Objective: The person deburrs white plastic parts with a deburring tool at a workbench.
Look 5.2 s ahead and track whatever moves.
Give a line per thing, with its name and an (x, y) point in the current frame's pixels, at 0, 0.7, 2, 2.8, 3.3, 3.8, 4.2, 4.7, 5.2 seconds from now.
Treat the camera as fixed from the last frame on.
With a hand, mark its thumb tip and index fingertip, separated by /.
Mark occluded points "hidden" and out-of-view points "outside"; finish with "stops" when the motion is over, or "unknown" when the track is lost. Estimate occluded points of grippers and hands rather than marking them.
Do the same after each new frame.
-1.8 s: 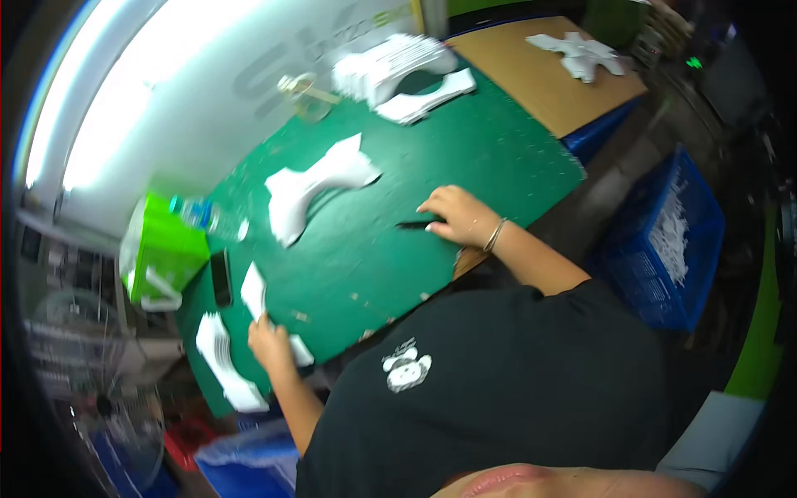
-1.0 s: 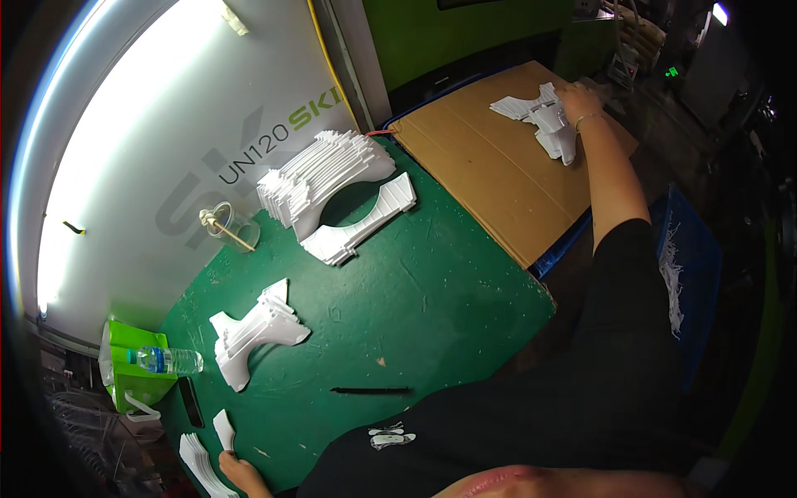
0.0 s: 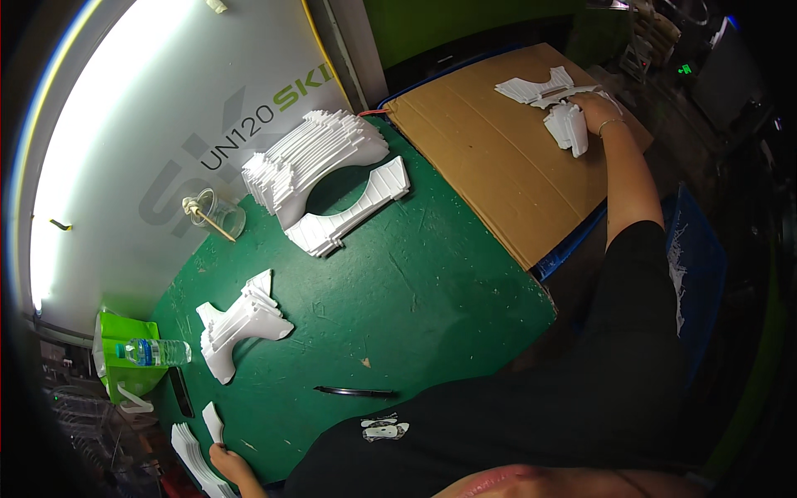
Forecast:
bunch of white plastic parts: (573, 124) (559, 171) (254, 349) (259, 346) stops
bunch of white plastic parts: (536, 90) (536, 90) (536, 90) (549, 96) (544, 100) (564, 118) (565, 121) (563, 130) (571, 119)
left hand: (226, 454)/(220, 447) (225, 447)/(221, 443) (230, 438)/(226, 438) (229, 454)/(224, 451) stops
right hand: (585, 109)/(570, 96) (578, 178)/(568, 155) (258, 362)/(227, 320) (543, 88)/(537, 83) (543, 88)/(539, 84) (572, 106)/(564, 94) (571, 111)/(558, 96) (580, 138)/(573, 123) (574, 132)/(581, 114)

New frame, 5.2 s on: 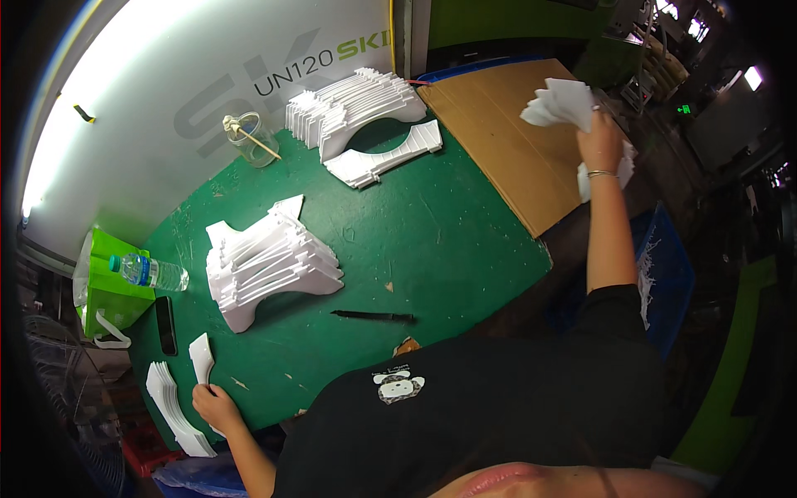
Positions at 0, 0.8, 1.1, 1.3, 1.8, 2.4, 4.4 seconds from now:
bunch of white plastic parts: (579, 122) (417, 158) (224, 374) (204, 412) (222, 404) (234, 418) (220, 375)
left hand: (211, 387)/(207, 389) (214, 373)/(206, 377) (249, 372)/(215, 341) (257, 377)/(222, 340) (255, 380)/(226, 356) (253, 382)/(219, 363) (250, 381)/(241, 373)
right hand: (580, 133)/(587, 120) (467, 159)/(470, 135) (303, 291)/(291, 285) (262, 338)/(256, 335) (308, 346)/(285, 291) (316, 354)/(291, 313) (293, 313)/(267, 292)

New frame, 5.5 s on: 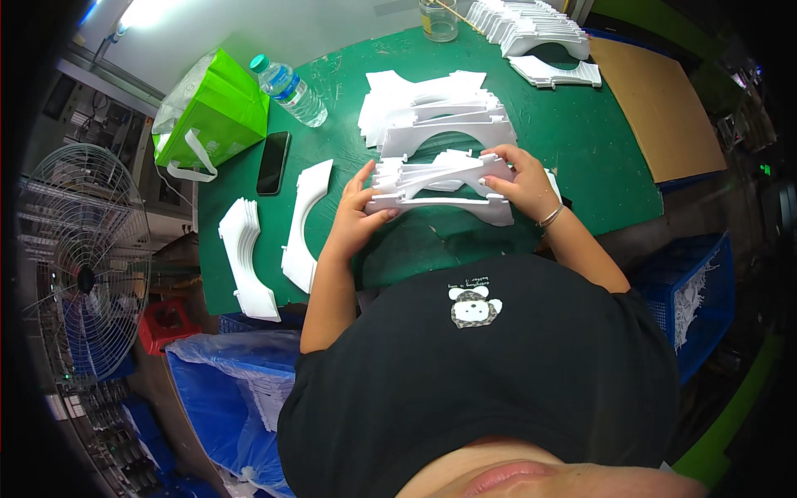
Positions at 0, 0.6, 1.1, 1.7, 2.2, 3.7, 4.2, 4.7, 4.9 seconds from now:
bunch of white plastic parts: (438, 183) (467, 180) (496, 180) (445, 184) (449, 146) (436, 138) stops
white arched plastic part: hidden hidden hidden hidden hidden (402, 80) (428, 15) (446, 61) (448, 162)
left hand: (396, 213)/(393, 196) (410, 201)/(399, 179) (454, 189)/(426, 145) (402, 212)/(370, 165) (415, 179)/(374, 132) (414, 176)/(398, 134) (415, 173)/(400, 136) (414, 169)/(383, 125) (404, 164)/(382, 128)
right hand: (487, 179)/(492, 157) (518, 207)/(524, 175) (537, 205)/(557, 190) (491, 210)/(504, 157) (494, 163)/(510, 99) (414, 78)/(414, 77) (414, 14)/(415, 10) (451, 57)/(451, 73) (455, 147)/(458, 159)

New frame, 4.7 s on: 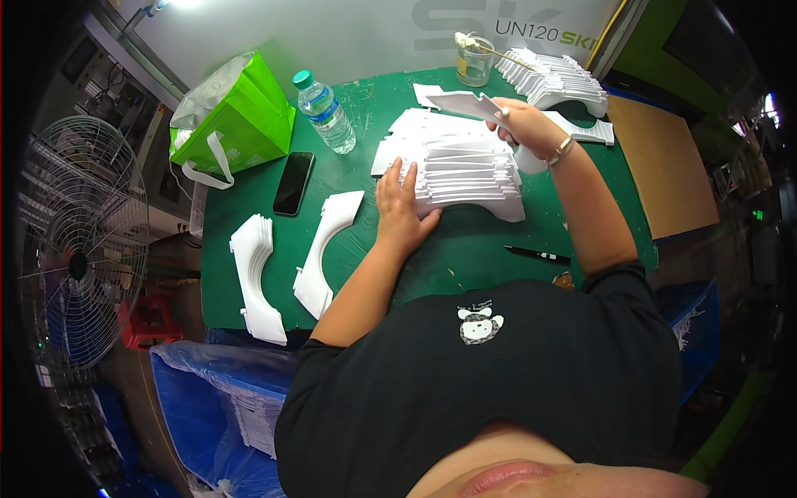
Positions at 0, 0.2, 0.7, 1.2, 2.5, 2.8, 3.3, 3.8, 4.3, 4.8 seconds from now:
black deburring tool: (537, 254) (537, 254) (537, 254) (537, 254) (537, 254) (537, 254) (537, 254) (537, 254) (527, 257) (537, 275)
white arched plastic part: (486, 112) (475, 211) (466, 206) (466, 214) hidden hidden hidden hidden hidden hidden
white arched plastic part: (436, 97) (436, 97) (436, 97) (469, 106) (479, 218) (475, 219) (466, 206) (477, 205) (475, 205) (484, 225)
left hand: (436, 211)/(415, 165) (429, 205)/(414, 168) (431, 227)/(414, 227) (422, 233)/(414, 223) (416, 208)/(409, 196) (430, 235)/(385, 193) (427, 229)/(389, 193) (431, 230)/(400, 195) (429, 226)/(406, 208) (439, 251)/(426, 251)
right hand: (491, 109)/(488, 125) (484, 198)/(485, 209) (470, 162)/(469, 160) (470, 107)/(462, 101) (481, 219)/(486, 210) (493, 225)/(501, 199) (512, 221)/(529, 192) (524, 222)/(545, 197) (533, 257)/(536, 252) (537, 263)/(541, 262)

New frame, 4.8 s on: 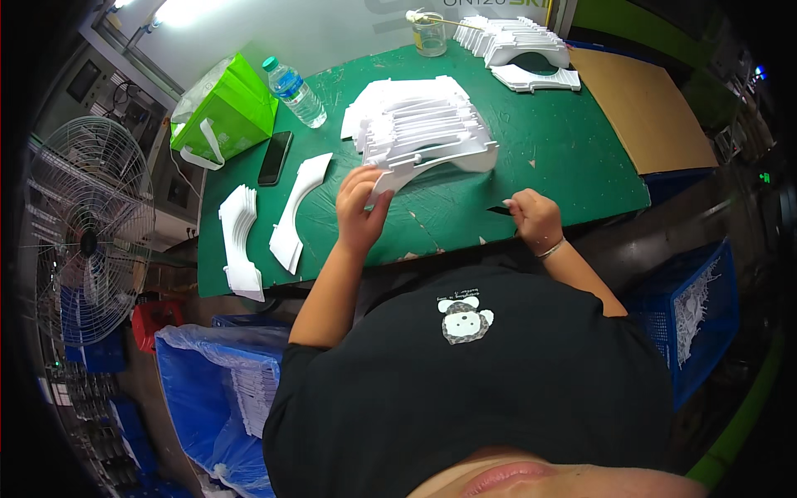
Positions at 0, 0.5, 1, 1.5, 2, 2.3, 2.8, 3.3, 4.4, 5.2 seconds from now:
black deburring tool: (503, 210) (533, 182) (534, 148) (475, 186) (479, 199) (522, 172) (476, 172) (495, 153) (485, 207) (477, 237)
white arched plastic part: hidden (419, 180) (419, 180) (419, 180) (419, 180) (419, 180) (414, 188) (431, 149) stops
white arched plastic part: (433, 159) (436, 182) (439, 192) (450, 217) (455, 219) (456, 224) (451, 249) (451, 233) (454, 247) (453, 252)
left hand: (394, 191)/(381, 192) (370, 199)/(385, 184) (403, 196)/(417, 178) (431, 225)/(446, 206) (437, 221)/(453, 204) (438, 231)/(452, 213) (435, 260)/(459, 245) (432, 242)/(451, 227) (442, 254)/(461, 242) (442, 264)/(458, 254)
right hand: (507, 205)/(513, 204) (506, 193)/(499, 191) (537, 153)/(516, 142) (481, 194)/(472, 182) (487, 207)/(474, 189) (504, 181)/(498, 162) (450, 188)/(438, 173) (466, 156)/(466, 136) (485, 214)/(474, 199) (489, 240)/(472, 234)

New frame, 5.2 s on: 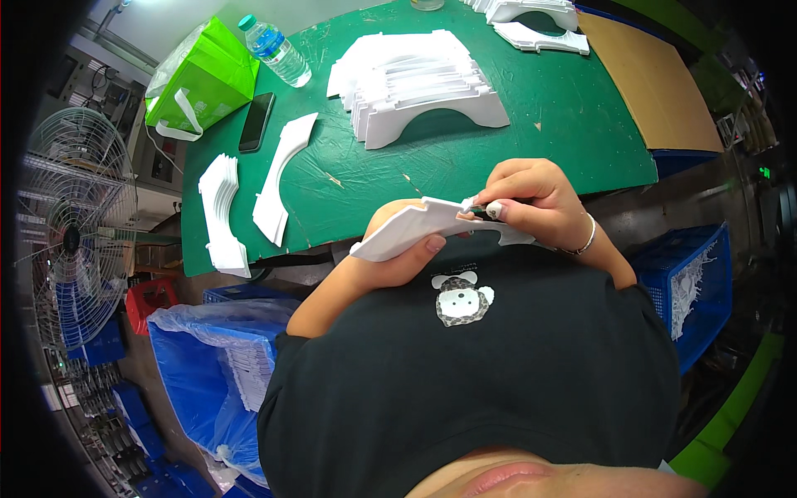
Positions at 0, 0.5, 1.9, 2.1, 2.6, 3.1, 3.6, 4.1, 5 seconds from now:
black deburring tool: (486, 210) (481, 190) (474, 189) (468, 186) (521, 159) (531, 165) (456, 160) (464, 183) hidden
white arched plastic part: (453, 222) (446, 211) (442, 205) (441, 205) (435, 202) (421, 170) (355, 137) (369, 101) (454, 114)
left hand: (442, 235)/(459, 225) (437, 227)/(453, 212) (431, 218)/(446, 198) (431, 214)/(446, 200) (418, 208)/(433, 192) (353, 177)/(371, 154) (373, 140)/(386, 141) (406, 148)/(407, 136) (453, 184)/(453, 160)
right hand: (496, 211)/(477, 204) (485, 197)/(474, 183) (483, 195)/(472, 174) (476, 195)/(466, 172) (496, 162)/(491, 152) (503, 185)/(506, 174) (458, 162)/(446, 167) (452, 211)/(447, 188) (472, 261)/(487, 251)

